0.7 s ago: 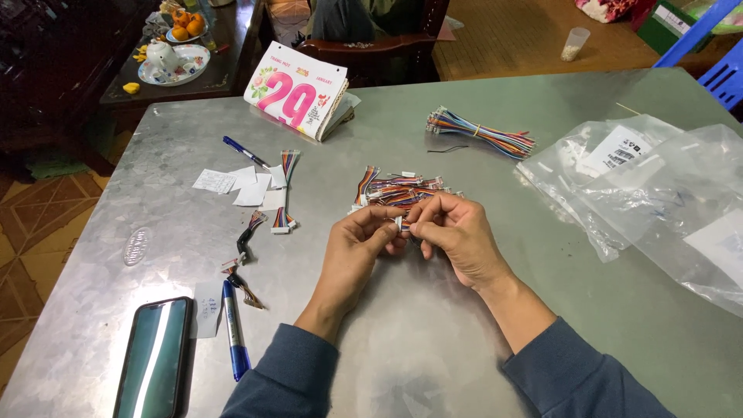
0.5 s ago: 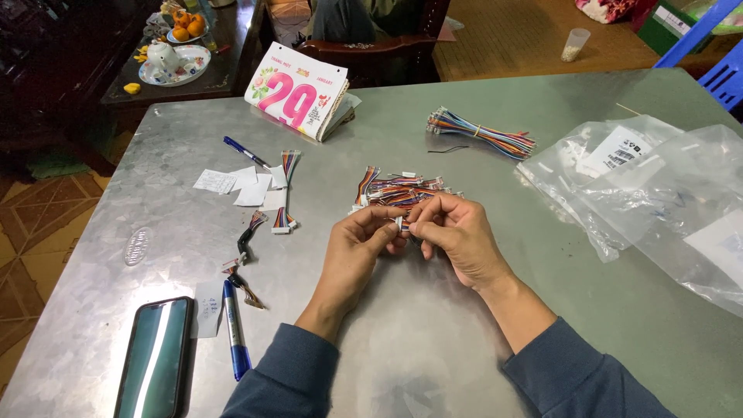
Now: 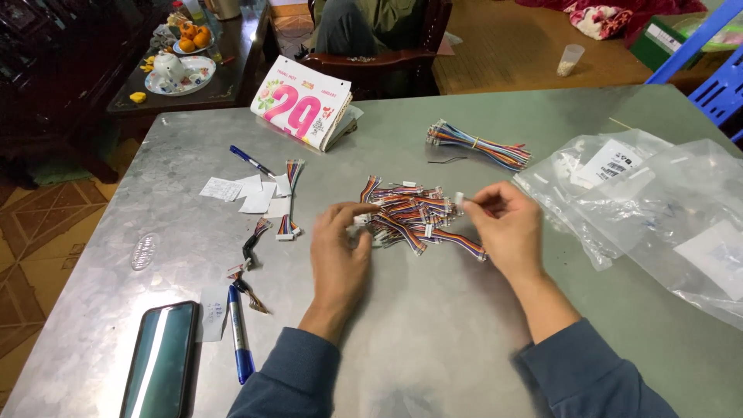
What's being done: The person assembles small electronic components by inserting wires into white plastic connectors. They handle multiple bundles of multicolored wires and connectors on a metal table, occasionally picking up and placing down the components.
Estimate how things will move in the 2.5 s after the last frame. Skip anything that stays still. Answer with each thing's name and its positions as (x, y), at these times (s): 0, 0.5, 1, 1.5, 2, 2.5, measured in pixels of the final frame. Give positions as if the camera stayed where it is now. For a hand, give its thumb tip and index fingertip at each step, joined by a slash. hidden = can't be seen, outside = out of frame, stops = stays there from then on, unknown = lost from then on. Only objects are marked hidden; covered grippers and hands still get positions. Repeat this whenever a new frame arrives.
multicolored wire harness with white connector: (455, 239) (453, 236) (499, 224) stops
short multicolored wire harness: (402, 231) (402, 231) (415, 232) (419, 227) (412, 211) (423, 215)
left hand: (366, 232)/(379, 210) (375, 245)/(382, 236) (387, 229)/(386, 211) (393, 234)/(392, 217) (396, 233)/(399, 240) (415, 242)/(413, 261)
right hand: (465, 205)/(475, 201) (447, 241)/(454, 233) (423, 231)/(424, 223) (414, 223)/(418, 220) (408, 227)/(413, 230) (409, 223)/(414, 224)

